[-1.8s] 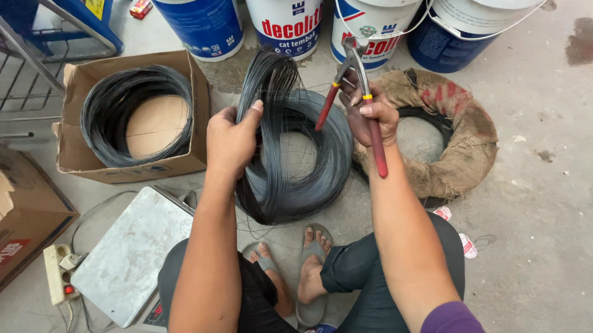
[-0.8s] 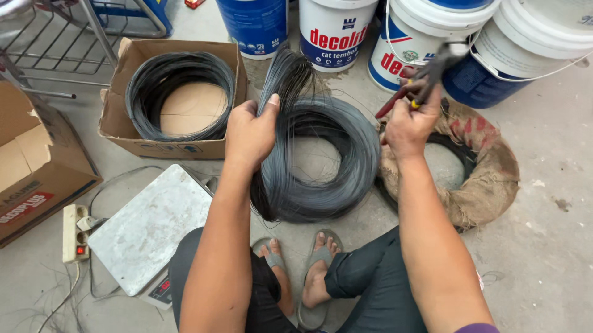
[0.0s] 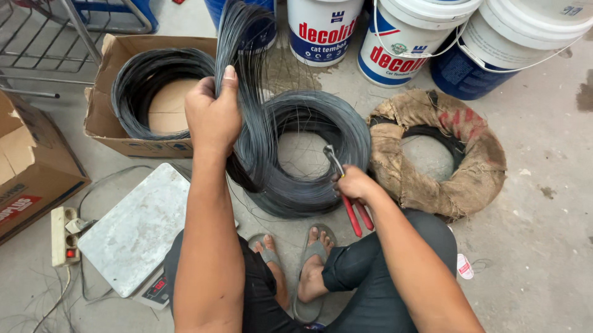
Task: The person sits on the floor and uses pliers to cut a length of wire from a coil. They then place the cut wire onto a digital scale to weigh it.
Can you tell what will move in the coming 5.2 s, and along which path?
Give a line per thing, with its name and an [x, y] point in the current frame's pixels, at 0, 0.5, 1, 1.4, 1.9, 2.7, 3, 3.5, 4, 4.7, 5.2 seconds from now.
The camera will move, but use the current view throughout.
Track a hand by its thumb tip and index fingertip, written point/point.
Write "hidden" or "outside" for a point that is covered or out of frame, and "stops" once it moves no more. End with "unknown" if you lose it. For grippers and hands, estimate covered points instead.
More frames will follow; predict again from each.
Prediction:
red-handled pliers: [346, 185] [334, 184] [318, 174] [311, 169] [310, 158] [331, 172] [320, 178] [312, 172] [305, 172] [283, 164] [270, 165]
thin loop bundle of dark wire: [246, 96] [250, 98] [210, 109] [205, 119] [212, 122] [210, 115] [213, 110] [222, 114] [209, 104] [187, 115] [161, 124]
left hand: [229, 74]/[232, 93] [226, 72]/[230, 91] [184, 86]/[191, 106] [170, 97]/[178, 119] [185, 97]/[191, 122] [186, 93]/[193, 116] [190, 88]/[196, 114] [192, 94]/[198, 120] [170, 92]/[166, 132] [146, 107]/[142, 144] [114, 124]/[115, 164]
right hand: [334, 187]/[332, 179] [325, 181]/[324, 179] [311, 179]/[307, 172] [303, 171]/[302, 161] [302, 161]/[302, 153] [320, 175]/[322, 170] [313, 179]/[309, 171] [308, 171]/[302, 164] [303, 174]/[297, 170] [282, 168]/[277, 165] [264, 169]/[255, 159]

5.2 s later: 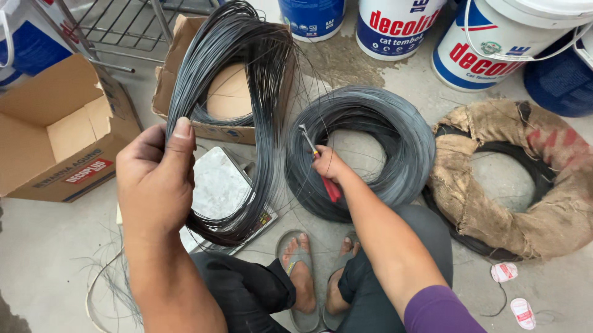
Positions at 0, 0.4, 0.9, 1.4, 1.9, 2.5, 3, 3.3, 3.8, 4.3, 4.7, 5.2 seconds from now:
red-handled pliers: [320, 161] [319, 152] [322, 154] [335, 141] [339, 144] [362, 156] [358, 146] [368, 170] [383, 176] [350, 218] [350, 220] [354, 220]
thin loop bundle of dark wire: [228, 124] [232, 123] [236, 122] [240, 123] [244, 121] [235, 122] [238, 119] [259, 118] [270, 112] [298, 120] [321, 112] [329, 113]
left hand: [184, 121]/[180, 162] [190, 121]/[189, 156] [193, 120]/[197, 150] [201, 118]/[201, 155] [208, 117]/[209, 145] [202, 113]/[205, 141] [206, 100]/[193, 144] [239, 91]/[242, 112] [250, 74]/[257, 101] [291, 71]/[292, 94] [322, 62]/[321, 81] [331, 61]/[329, 80]
right hand: [313, 165]/[305, 153] [313, 159]/[306, 141] [317, 162]/[315, 151] [332, 155]/[328, 146] [335, 151]/[329, 145] [353, 155]/[356, 153] [354, 153]/[351, 142] [356, 177]/[353, 167] [373, 190]/[362, 161] [355, 240]/[347, 211] [348, 241]/[345, 217] [351, 246]/[348, 214]

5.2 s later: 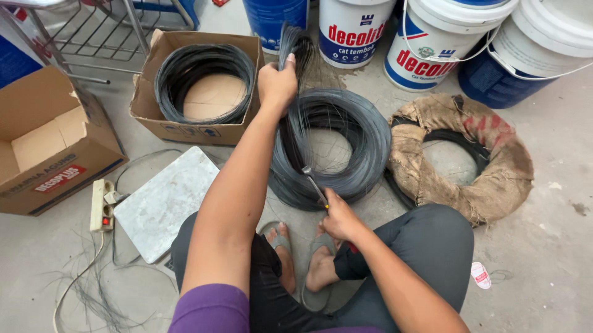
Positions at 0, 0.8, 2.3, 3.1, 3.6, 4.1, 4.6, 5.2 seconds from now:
red-handled pliers: [324, 201] [329, 183] [325, 115] [319, 81] [311, 82] [317, 85] [345, 68] [344, 136]
thin loop bundle of dark wire: [294, 100] [294, 97] [287, 79] [300, 90] [298, 97] [302, 94] [309, 89] [299, 81]
left hand: [291, 55]/[291, 73] [292, 55]/[287, 67] [291, 17]/[310, 43] [333, 131]/[322, 125] [323, 133]/[319, 117] [313, 124]/[312, 138] [307, 101]/[306, 114] [298, 61]/[301, 76]
right hand: [323, 224]/[319, 196] [327, 198]/[329, 168] [313, 109]/[315, 100] [296, 74]/[302, 67] [293, 72]/[296, 64] [294, 71]/[296, 66] [334, 42]/[340, 53] [338, 137]/[341, 123]

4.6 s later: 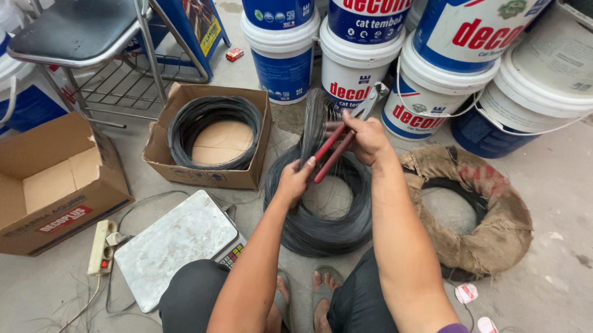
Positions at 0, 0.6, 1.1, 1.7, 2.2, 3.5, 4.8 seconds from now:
red-handled pliers: [350, 131] [347, 191] [326, 199] [326, 198] [324, 198] [361, 202] [357, 219]
thin loop bundle of dark wire: [317, 148] [308, 139] [303, 140] [306, 139] [303, 139] [276, 134] [291, 116]
left hand: [315, 158]/[314, 169] [307, 122]/[309, 135] [306, 120]/[310, 133] [307, 122]/[310, 135] [309, 117]/[312, 131] [274, 100]/[280, 118] [289, 90]/[290, 114]
right hand: [341, 111]/[346, 118] [344, 193]/[347, 178] [332, 213]/[332, 199] [329, 211]/[332, 200] [329, 213]/[330, 201] [359, 194]/[365, 185] [350, 214]/[369, 211]

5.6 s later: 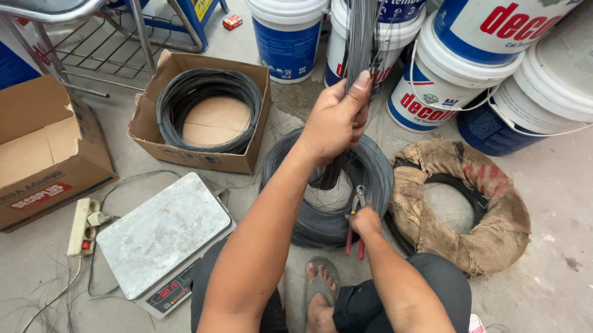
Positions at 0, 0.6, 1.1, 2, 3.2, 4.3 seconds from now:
thin loop bundle of dark wire: [352, 88] [383, 99] [363, 104] [345, 142] [206, 142] [150, 228]
left hand: [364, 70]/[362, 103] [405, 79]/[403, 112] [378, 88]/[372, 120] [357, 126]/[356, 150] [148, 142]/[163, 172] [87, 307]/[111, 303]
right hand: [347, 216]/[365, 211] [349, 219]/[368, 212] [392, 153]/[356, 169] [305, 182]/[303, 179] [217, 199]/[225, 208] [203, 212]/[212, 209]

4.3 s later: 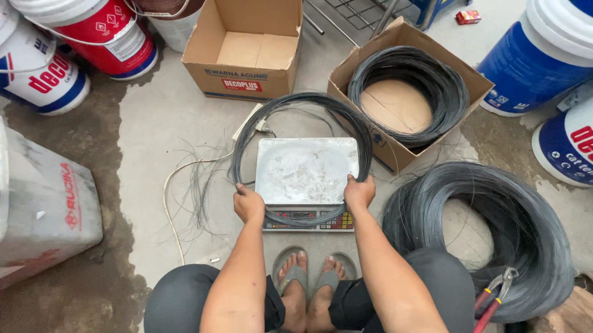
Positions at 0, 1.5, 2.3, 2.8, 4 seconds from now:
thin loop bundle of dark wire: [302, 159] [310, 177] stops
left hand: [236, 185]/[246, 192] [281, 201]/[263, 217] [267, 196]/[256, 219] [275, 197]/[258, 218] [271, 201]/[271, 208]
right hand: [349, 175]/[356, 178] [343, 190]/[368, 207] [384, 199]/[374, 218] [386, 199]/[370, 214] [345, 184]/[375, 189]

